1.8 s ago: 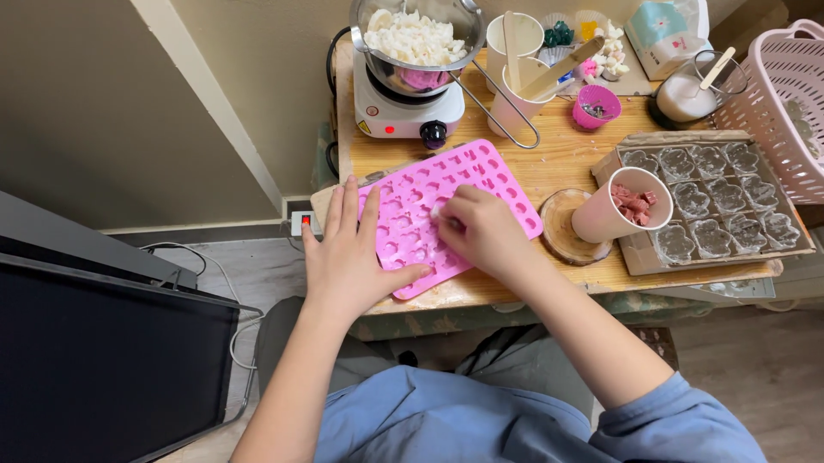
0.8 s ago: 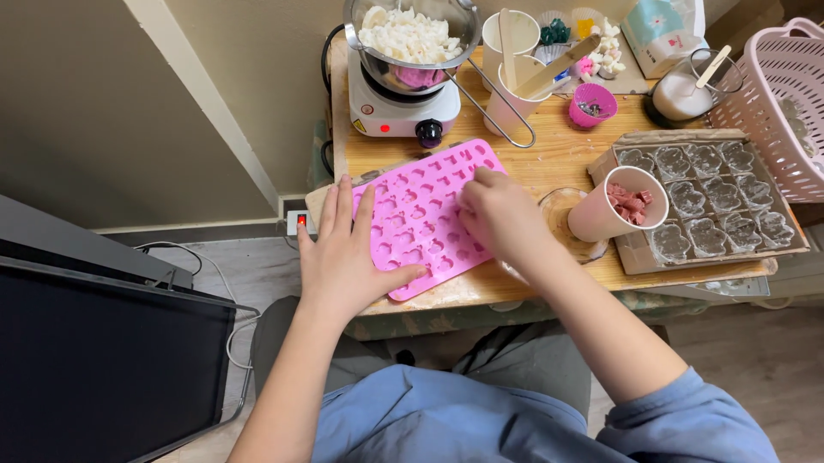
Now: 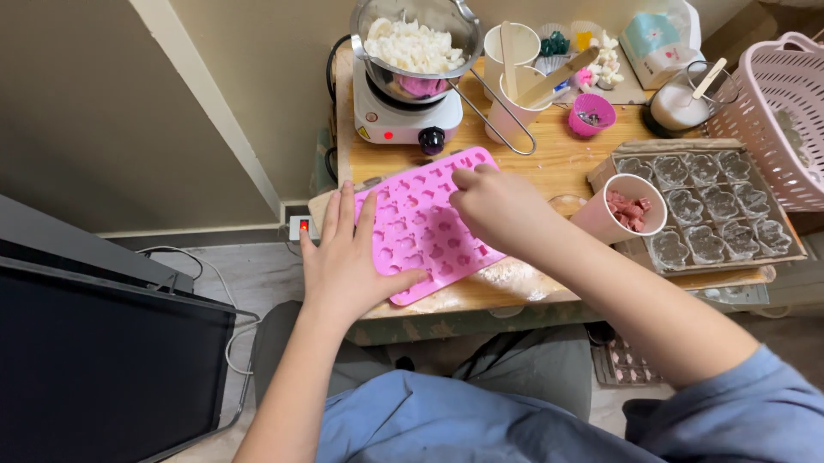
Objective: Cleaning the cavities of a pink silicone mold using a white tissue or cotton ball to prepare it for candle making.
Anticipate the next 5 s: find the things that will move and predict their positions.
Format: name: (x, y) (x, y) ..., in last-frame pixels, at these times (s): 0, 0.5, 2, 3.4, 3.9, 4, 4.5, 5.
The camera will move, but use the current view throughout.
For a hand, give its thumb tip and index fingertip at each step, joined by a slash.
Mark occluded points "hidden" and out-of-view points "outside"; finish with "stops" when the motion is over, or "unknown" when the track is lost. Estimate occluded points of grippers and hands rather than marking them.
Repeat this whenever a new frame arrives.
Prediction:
white tissue wad: hidden hidden (422, 217) hidden (447, 192) (462, 190) (460, 199) (451, 178)
left hand: (422, 277)/(367, 189) (417, 273)/(365, 188) (410, 252)/(368, 185) (411, 259)/(375, 188) (412, 258)/(374, 189) (412, 258)/(372, 190) (419, 247)/(377, 174) (418, 244)/(379, 180)
right hand: (468, 213)/(468, 208) (442, 240)/(427, 231) (429, 226)/(429, 211) (442, 205)/(437, 199) (444, 204)/(458, 201) (458, 195)/(471, 190) (461, 195)/(471, 189) (446, 180)/(453, 172)

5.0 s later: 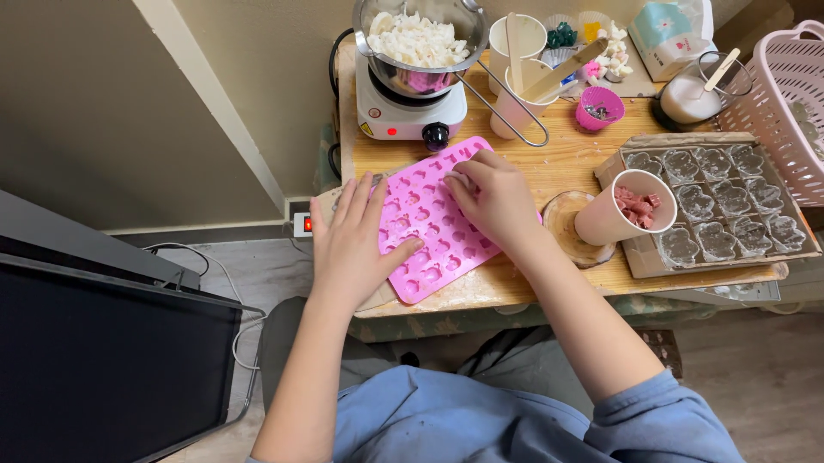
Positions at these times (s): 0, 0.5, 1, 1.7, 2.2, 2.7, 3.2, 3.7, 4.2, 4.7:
pink silicone mold: (443, 219) (443, 219) (453, 222) (432, 261) (453, 278) (600, 377) (798, 416) (762, 324) (723, 293) (707, 288)
white tissue wad: (453, 179) (438, 189) (543, 277) (506, 337) (543, 358) outside (755, 410) (767, 377) (736, 326) (729, 322)
left hand: (419, 244)/(381, 180) (411, 231)/(353, 180) (388, 216)/(372, 202) (366, 227)/(372, 198) (415, 277)/(414, 243) (574, 337)/(586, 299) (784, 349)/(808, 354) (747, 313)/(721, 298) (681, 302)/(690, 300) (654, 295)/(667, 300)
right hand: (448, 181)/(455, 173) (441, 188)/(446, 183) (555, 257)/(540, 267) (501, 331)/(462, 303) (538, 354)/(499, 294) outside/(648, 367) outside/(793, 395) (776, 349)/(765, 344) (747, 294)/(731, 299) (739, 298)/(728, 306)

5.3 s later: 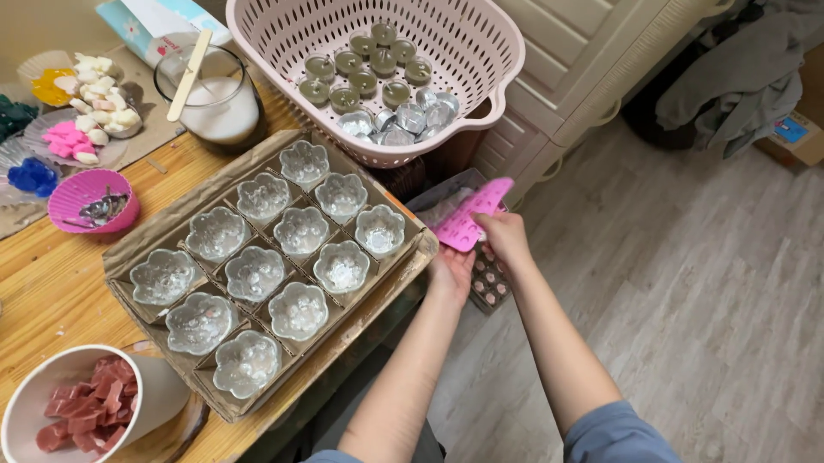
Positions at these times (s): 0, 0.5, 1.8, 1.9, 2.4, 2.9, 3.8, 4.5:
pink silicone mold: (471, 213) (466, 212) outside outside outside outside outside outside
white tissue wad: (489, 230) (492, 227) hidden hidden outside outside outside outside
left hand: (429, 239)/(446, 230) (439, 242)/(445, 234) outside outside outside outside outside outside
right hand: (476, 213)/(474, 224) (485, 200)/(487, 216) (486, 453)/(425, 408) outside/(332, 453) outside/(54, 444) outside/(70, 453) outside outside

